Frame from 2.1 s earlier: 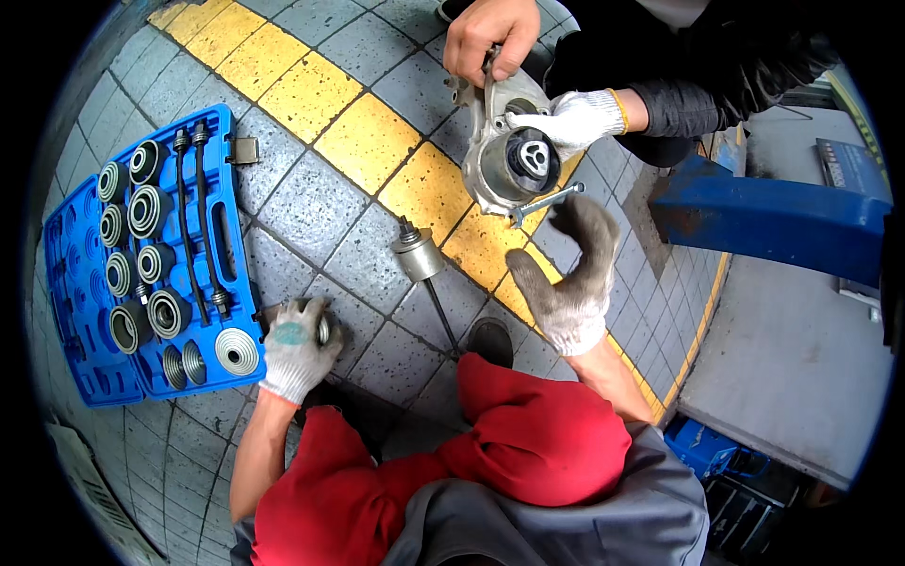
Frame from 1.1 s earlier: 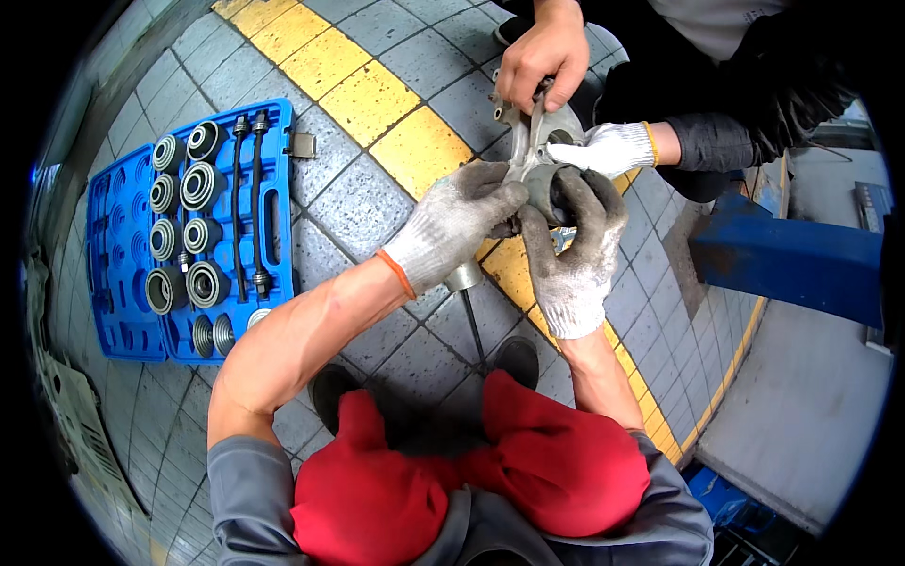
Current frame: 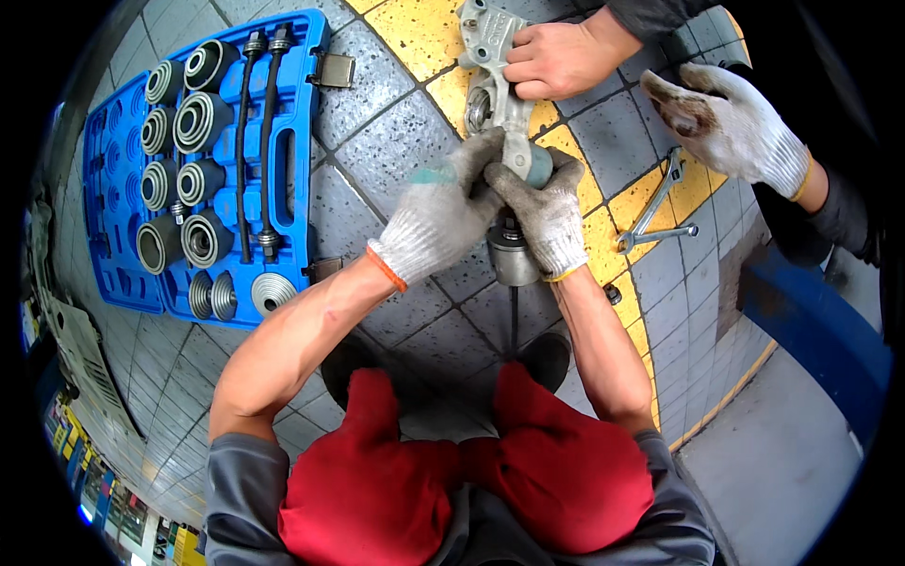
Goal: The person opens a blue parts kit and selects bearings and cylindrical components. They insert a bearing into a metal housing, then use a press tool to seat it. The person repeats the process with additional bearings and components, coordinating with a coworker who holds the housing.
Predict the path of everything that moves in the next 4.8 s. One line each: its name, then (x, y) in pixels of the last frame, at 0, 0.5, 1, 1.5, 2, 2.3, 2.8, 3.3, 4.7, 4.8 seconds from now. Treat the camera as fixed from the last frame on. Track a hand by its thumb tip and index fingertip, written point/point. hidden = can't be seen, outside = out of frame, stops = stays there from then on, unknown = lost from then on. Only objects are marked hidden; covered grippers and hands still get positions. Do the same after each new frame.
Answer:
cast metal housing bracket: (501, 92) (514, 108) (524, 111) (520, 114) (535, 109) (537, 106) (537, 108) (535, 110) (531, 110) (525, 107)
left hand: (500, 187)/(495, 137) (304, 225)/(295, 191) (245, 264)/(236, 240) (347, 258)/(352, 226) (228, 279)/(200, 259) (223, 265)/(182, 237) (204, 218)/(174, 192) (205, 197)/(179, 171) (183, 101)/(169, 84) (174, 89)/(153, 71)
right hand: (486, 172)/(543, 160) (549, 160)/(530, 144) (563, 162)/(537, 145) (564, 161)/(533, 143) (586, 162)/(557, 146) (584, 159)/(558, 141) (584, 159)/(556, 144) (580, 160)/(556, 143) (575, 159)/(546, 146) (573, 158)/(544, 146)

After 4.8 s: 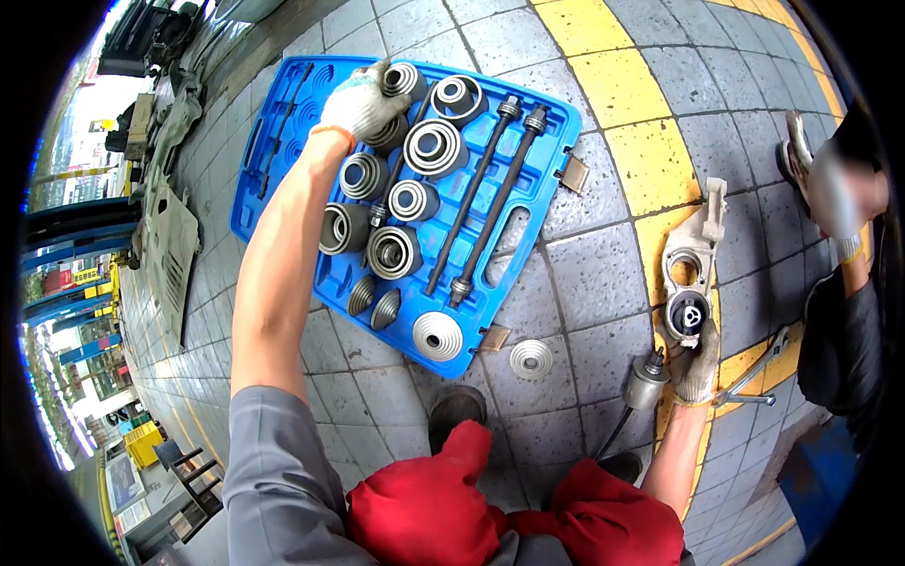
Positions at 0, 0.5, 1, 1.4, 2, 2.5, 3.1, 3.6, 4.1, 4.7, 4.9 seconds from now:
cast metal housing bracket: (693, 263) (693, 269) (695, 270) (699, 279) (684, 247) (682, 245) (684, 248) (685, 245) (701, 267) stops
black rubber bushing: (689, 316) (689, 319) (692, 322) (693, 325) (663, 299) hidden hidden hidden (675, 303) (693, 311) (693, 315)
large steel sleeve: (404, 82) (408, 81) (408, 80) (403, 24) (691, 311) (685, 306) (684, 305) (688, 306) (688, 302) (456, 146) (321, 90)
left hand: (410, 98)/(388, 65) (411, 95)/(384, 60) (411, 95)/(388, 57) (392, 47)/(378, 10) (666, 331)/(692, 265) (658, 324)/(682, 262) (659, 327)/(684, 264) (665, 330)/(693, 268) (677, 332)/(698, 263) (438, 163)/(402, 94) (331, 100)/(301, 78)
right hand: (713, 320)/(694, 299) (708, 323)/(694, 303) (712, 328)/(697, 307) (711, 333)/(698, 310) (692, 315)/(685, 291) (685, 315)/(682, 293) (692, 320)/(686, 295) (697, 319)/(686, 295) (711, 317)/(690, 290) (718, 313)/(697, 289) (720, 321)/(701, 301)

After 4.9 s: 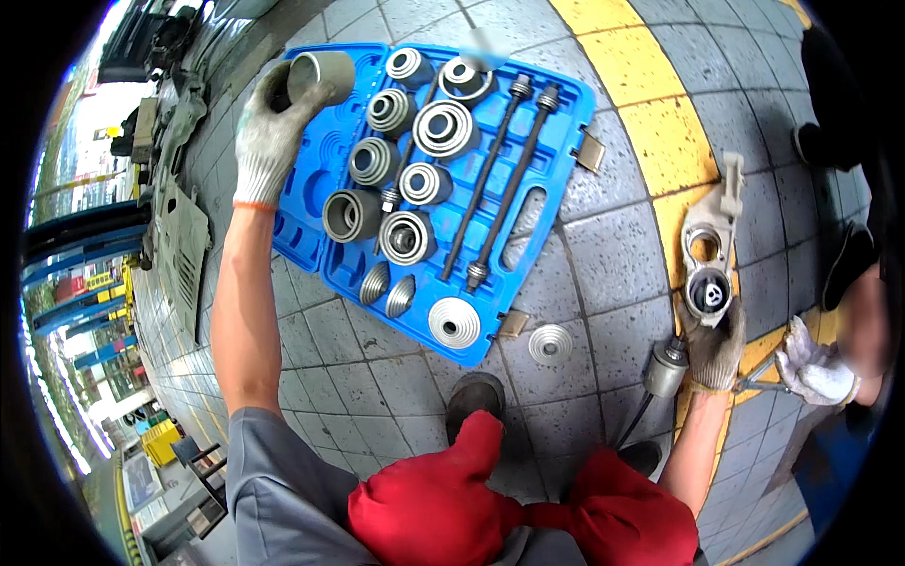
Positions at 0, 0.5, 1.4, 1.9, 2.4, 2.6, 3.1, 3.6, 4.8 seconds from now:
cast metal housing bracket: (711, 241) (715, 243) (714, 240) (715, 239) (712, 239) (709, 238) (701, 227) (711, 219) (705, 237)
black rubber bushing: (710, 294) (714, 294) (716, 292) (715, 291) (711, 290) (708, 287) (699, 276) hidden (705, 288)
large steel sleeve: (321, 78) (396, 60) (407, 68) stops
steel sleeve: (392, 112) (392, 112) (390, 113) (394, 110) (395, 111) (379, 107) (549, 199) (710, 282) (438, 114)
left hand: (332, 87)/(301, 68) (401, 62)/(372, 35) (383, 127)/(392, 80) (384, 128)/(392, 83) (386, 121)/(383, 79) (366, 111)/(358, 71) (495, 201)/(526, 130) (684, 287)/(717, 241) (429, 131)/(415, 77)
right hand: (737, 300)/(718, 280) (731, 299)/(720, 276) (739, 298)/(721, 276) (739, 295)/(720, 274) (737, 293)/(718, 274) (734, 292)/(716, 273) (730, 282)/(709, 259) (720, 282)/(704, 264) (732, 296)/(715, 276)

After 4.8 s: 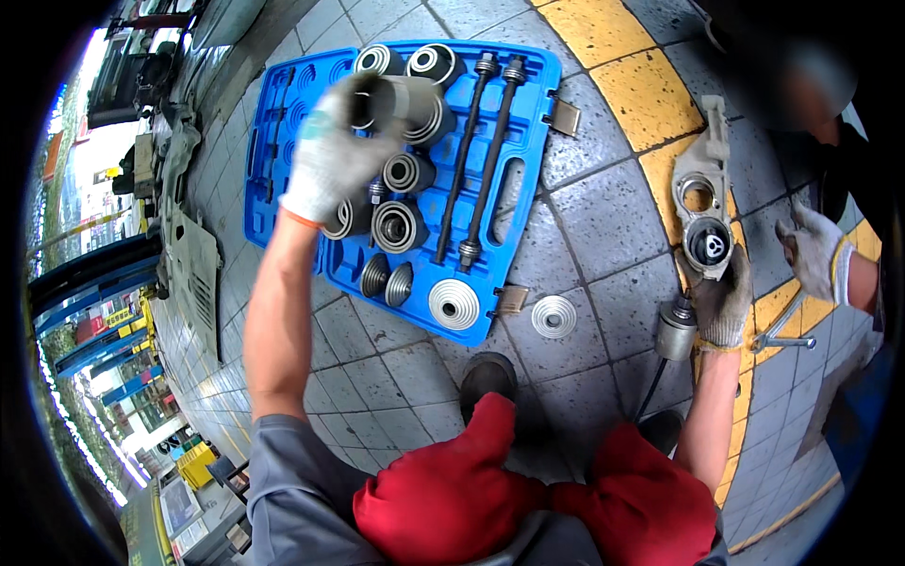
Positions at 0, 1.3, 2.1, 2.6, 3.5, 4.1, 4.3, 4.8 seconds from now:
cast metal housing bracket: (703, 191) (712, 192) (708, 189) (702, 179) (694, 170) (698, 178) stops
steel sleeve: (400, 105) (369, 111) stops
steel sleeve: hidden (361, 158) (325, 148) (688, 238) (705, 231) (695, 230) stops
left hand: (398, 123)/(377, 75) (354, 182)/(351, 135) (313, 166)/(304, 115) (650, 248)/(683, 182) (678, 245)/(708, 184) (692, 273)/(689, 192) (693, 275)/(692, 196) (687, 280)/(686, 196)
right hand: (740, 250)/(719, 231) (719, 250)/(722, 231) (742, 246)/(721, 228) (728, 238)/(707, 217) (675, 255)/(697, 223) (733, 247)/(712, 227) stops

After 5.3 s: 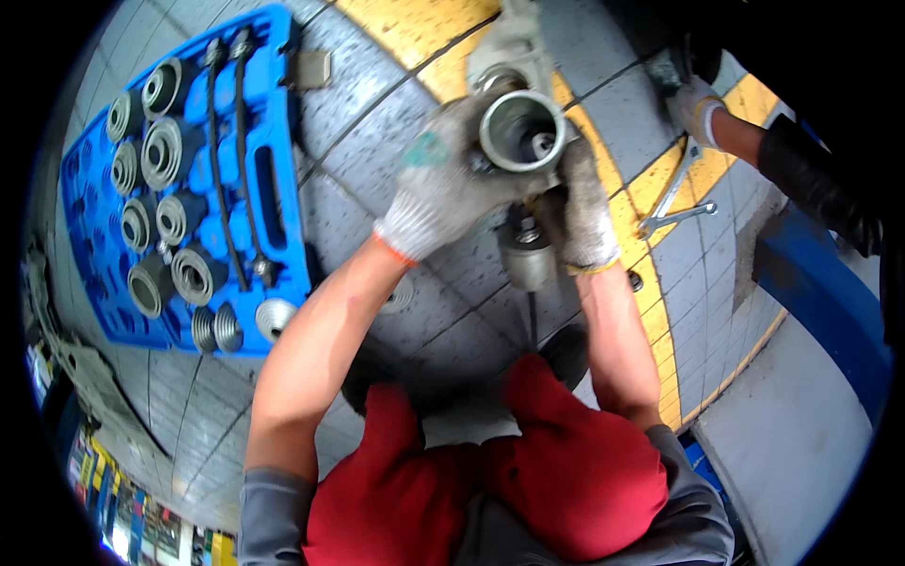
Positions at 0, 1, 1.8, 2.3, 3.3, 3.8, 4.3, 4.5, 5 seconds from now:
cast metal housing bracket: (512, 68) (527, 109) (533, 99) (567, 124) (589, 148) (660, 108) stops
black rubber bushing: (539, 143) (598, 164) (608, 160) (597, 209) stops
stepped metal disc: (399, 294) (399, 294) (399, 294) (399, 294) (399, 294) (399, 294) (393, 288) (391, 254) (537, 104)
steel sleeve: (523, 132) (506, 181) (548, 185) (571, 187) (694, 94) stops
left hand: (537, 185)/(490, 89) (531, 216)/(471, 131) (548, 203)/(485, 123) (571, 209)/(502, 131) (515, 218)/(463, 166) (425, 224)/(395, 188) (394, 302)/(371, 250) (408, 267)/(380, 218) (482, 168)/(492, 90)
right hand: (573, 138)/(545, 119) (587, 155)/(599, 125) (596, 152)/(604, 127) (620, 153)/(612, 127) (606, 189)/(606, 139) (702, 185)/(651, 150) (567, 231)/(552, 205) (532, 263)/(542, 227) (523, 275)/(537, 235)

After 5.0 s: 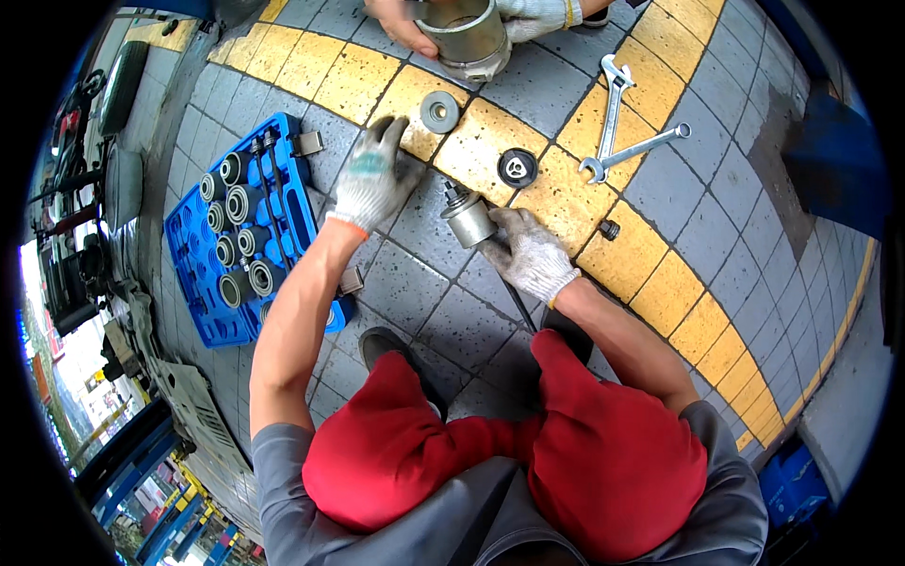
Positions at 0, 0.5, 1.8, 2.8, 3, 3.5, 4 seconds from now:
stepped metal disc: (440, 112) (451, 122) (389, 46) (443, 32) stops
threaded rod press tool with cup: (468, 219) (473, 220) (464, 221) (458, 222) (461, 221) (458, 228) (424, 217)
left hand: (421, 169)/(402, 117) (457, 143)/(441, 100) (435, 87)/(378, 17) (451, 71)/(422, 1) (393, 125)/(369, 98) (409, 194)/(457, 199) (373, 192)/(425, 182)
right hand: (486, 245)/(498, 212) (493, 246)/(505, 214) (487, 247)/(498, 224) (478, 277)/(490, 262) (476, 271)/(480, 258) (477, 279)/(482, 268) (465, 284)/(469, 267)

